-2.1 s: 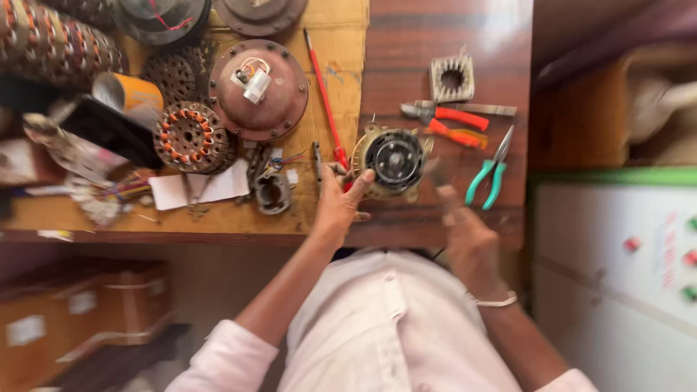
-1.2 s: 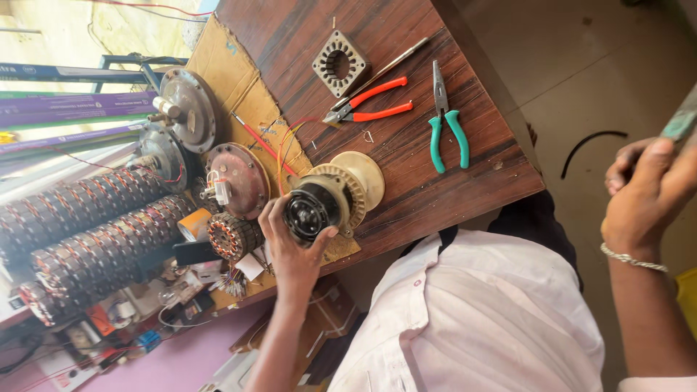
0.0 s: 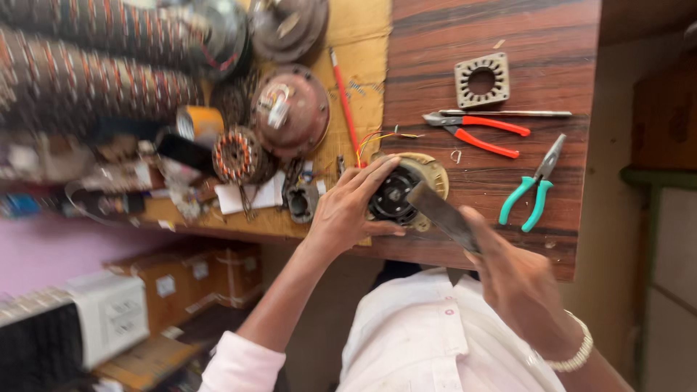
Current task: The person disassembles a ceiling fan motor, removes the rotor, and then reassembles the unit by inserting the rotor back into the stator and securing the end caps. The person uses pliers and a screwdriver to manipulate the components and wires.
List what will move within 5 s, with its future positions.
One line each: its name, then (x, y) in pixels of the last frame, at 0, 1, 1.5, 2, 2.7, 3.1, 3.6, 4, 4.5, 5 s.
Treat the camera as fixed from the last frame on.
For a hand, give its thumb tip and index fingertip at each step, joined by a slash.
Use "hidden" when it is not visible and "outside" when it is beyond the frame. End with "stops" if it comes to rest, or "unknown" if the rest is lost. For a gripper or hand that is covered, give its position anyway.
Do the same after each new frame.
flat metal chisel-like tool: (443, 217) (417, 202) (450, 202) (443, 195) (519, 269) (445, 250) (469, 209) (477, 216) (476, 223) (462, 236)
flanged motor housing with stator and wires: (400, 193) (391, 203) (393, 211) (397, 204) (396, 209) (401, 208) (388, 211) (394, 216) (402, 206) (414, 201)
left hand: (399, 236)/(392, 159) (404, 244)/(387, 167) (388, 247)/(388, 177) (394, 242)/(383, 175) (390, 248)/(386, 172) (400, 248)/(385, 178) (404, 246)/(363, 188) (399, 254)/(388, 178) (424, 246)/(373, 168) (431, 238)/(383, 185)
right hand: (476, 258)/(474, 217) (440, 238)/(422, 208) (476, 241)/(469, 206) (470, 234)/(453, 197) (513, 264)/(531, 241) (473, 269)/(441, 235) (486, 244)/(484, 208) (486, 245)/(489, 208) (493, 260)/(503, 224) (480, 261)/(463, 225)

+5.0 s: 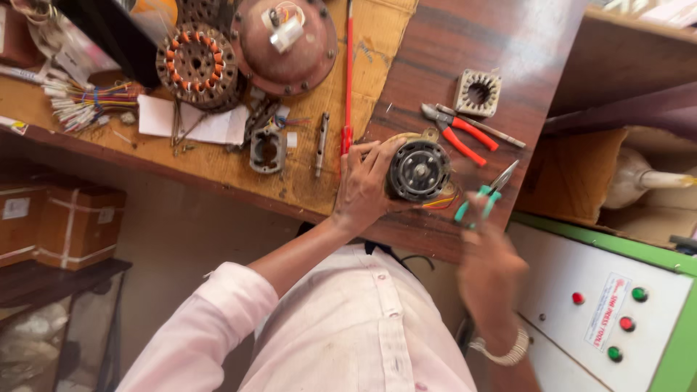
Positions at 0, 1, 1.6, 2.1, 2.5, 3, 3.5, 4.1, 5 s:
flat metal chisel-like tool: (475, 212) (475, 228) (479, 226) (454, 236) (468, 236) (457, 246) stops
flanged motor housing with stator and wires: (420, 171) (420, 168) (420, 168) (420, 168) (423, 170) (429, 181) (431, 182) (416, 205) (410, 212)
black motor end cap with label: hidden hidden hidden hidden hidden hidden hidden (469, 208) (451, 222)
left hand: (414, 211)/(396, 146) (354, 153)/(364, 150) (358, 173)/(362, 163) (362, 180)/(368, 179) (383, 163)/(378, 140) (415, 178)/(387, 133) (420, 183)/(395, 135) (378, 192)/(400, 128) (407, 203)/(436, 147)
right hand: (471, 239)/(474, 203) (472, 245)/(488, 215) (505, 254)/(522, 223) (490, 267)/(499, 238) (490, 265)/(495, 237) (474, 236)/(478, 215) (460, 194)/(465, 177) (503, 227)/(488, 198) (484, 225)/(493, 224)

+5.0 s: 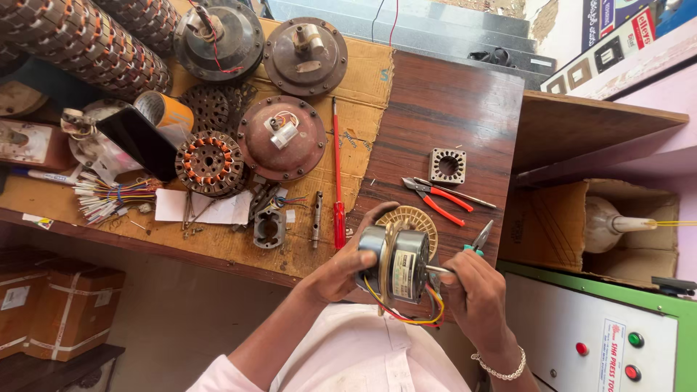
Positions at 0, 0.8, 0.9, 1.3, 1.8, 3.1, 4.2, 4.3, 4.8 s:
flanged motor housing with stator and wires: (377, 261) (400, 242) (399, 236) (411, 248) (431, 248) (397, 244) (388, 247) stops
black motor end cap with label: (409, 266) (432, 254) (428, 240) (444, 245) (456, 258) (427, 247) (417, 251) stops
metal rotor with shaft: (431, 269) (450, 259) (447, 258) (462, 265) hidden (444, 262) (434, 264) stops
left hand: (369, 252)/(391, 207) (397, 289)/(382, 192) (394, 268)/(392, 197) (392, 310)/(397, 197) (416, 308)/(400, 200) (398, 294)/(385, 202) (390, 299)/(372, 202) stops
right hand: (437, 266)/(445, 265) (459, 261)/(457, 256) (451, 269)/(453, 253) (462, 267)/(467, 255) (462, 274)/(473, 263) (446, 269)/(453, 263) (437, 269)/(443, 260) stops

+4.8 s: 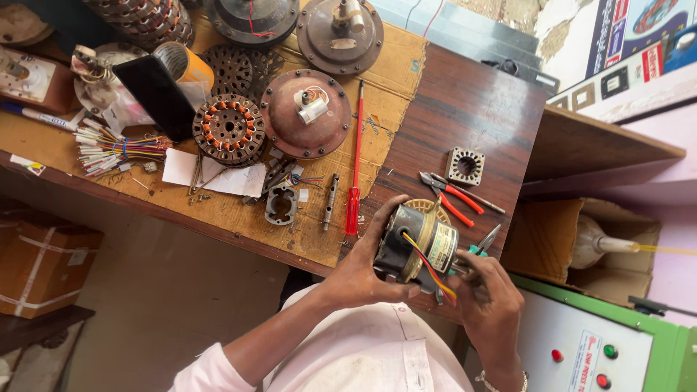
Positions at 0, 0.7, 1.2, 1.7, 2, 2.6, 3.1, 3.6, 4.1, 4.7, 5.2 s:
flanged motor housing with stator and wires: (405, 244) (398, 247) (399, 254) (393, 251) (400, 251) (405, 251) (403, 244) (401, 245) (407, 245) (417, 242) (414, 238)
black motor end cap with label: (440, 247) (430, 253) (432, 259) (428, 256) (435, 258) (440, 259) (437, 246) (435, 249) (441, 252) (449, 246) (447, 242)
metal rotor with shaft: (456, 266) (444, 270) (447, 273) (443, 270) hidden hidden hidden hidden hidden hidden hidden
left hand: (413, 294)/(402, 196) (406, 295)/(398, 200) (406, 304)/(393, 202) (401, 303)/(385, 201) (404, 307)/(390, 206) (403, 309)/(394, 206) (405, 296)/(388, 198) (404, 297)/(391, 199) (408, 301)/(397, 204) (419, 299)/(405, 206) (418, 293)/(404, 203)
right hand: (457, 274)/(463, 263) (450, 271)/(448, 264) (445, 278)/(447, 264) (445, 268)/(441, 262) (445, 264)/(446, 269) (457, 261)/(454, 257) (457, 255)/(450, 253) (445, 268)/(449, 255) (449, 260)/(442, 259) (461, 257)/(459, 257) (460, 258)/(463, 254)

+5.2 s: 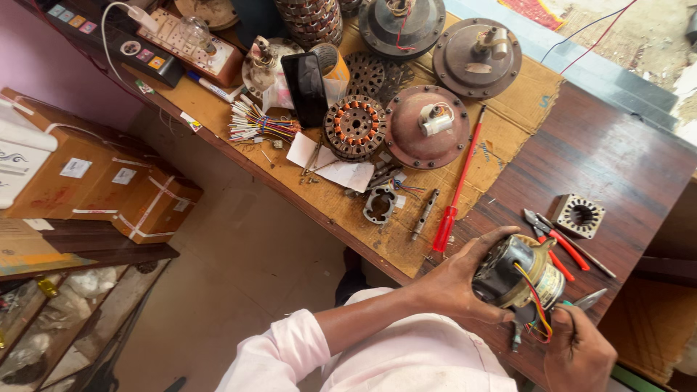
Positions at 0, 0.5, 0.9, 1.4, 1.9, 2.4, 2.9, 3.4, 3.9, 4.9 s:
flanged motor housing with stator and wires: (509, 272) (504, 279) (495, 276) (507, 284) (494, 269) (498, 268) (505, 282) (514, 284) (500, 265) (501, 270)
black motor end cap with label: (547, 286) (541, 293) (525, 294) (539, 301) (537, 320) outside (610, 388) (570, 352) (589, 365) (593, 369)
metal rotor with shaft: hidden hidden (538, 313) (551, 320) (521, 303) (617, 375) (590, 370) (557, 335) (574, 348) (579, 356)
left hand: (506, 324)/(510, 232) (503, 325)/(516, 234) (495, 320)/(511, 234) (500, 330)/(516, 237) (489, 316)/(494, 226) (458, 274)/(492, 269) (494, 251)/(514, 270) (504, 254)/(510, 258) (488, 232)/(480, 238) (468, 176)/(482, 167)
right hand: (555, 310)/(558, 309) (546, 318)/(546, 317) (536, 317)/(535, 322) (547, 320)/(540, 325) (560, 338)/(550, 342) outside/(636, 386) outside (597, 384)/(577, 369) outside/(597, 379) outside/(599, 378)

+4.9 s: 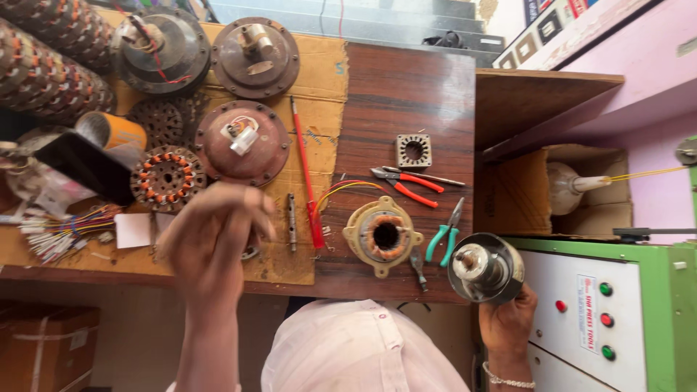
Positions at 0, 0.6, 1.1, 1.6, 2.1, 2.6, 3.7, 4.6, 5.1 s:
black motor end cap with label: (487, 269) (483, 263) (468, 274) (450, 268) (466, 272) (466, 270) (458, 250) (439, 257) (453, 215)
metal rotor with shaft: (474, 265) (467, 257) (448, 268) (429, 260) (448, 268) (433, 270) (429, 250) (344, 234) (319, 246)
left hand: (242, 214)/(249, 199) outside/(285, 344) (413, 314)/(410, 244) (452, 330)/(420, 206) (406, 283)/(402, 240) (407, 280)/(406, 260) (397, 255)/(402, 218) (353, 241)/(357, 223) (276, 229)/(325, 216)
right hand: (505, 281)/(494, 273) (502, 274)/(493, 267) (489, 281)/(476, 271) (482, 274)/(464, 261) (479, 283)/(473, 275) (500, 271)/(477, 266) (474, 261)/(463, 249) (436, 281)/(458, 221) (442, 219)/(476, 191)

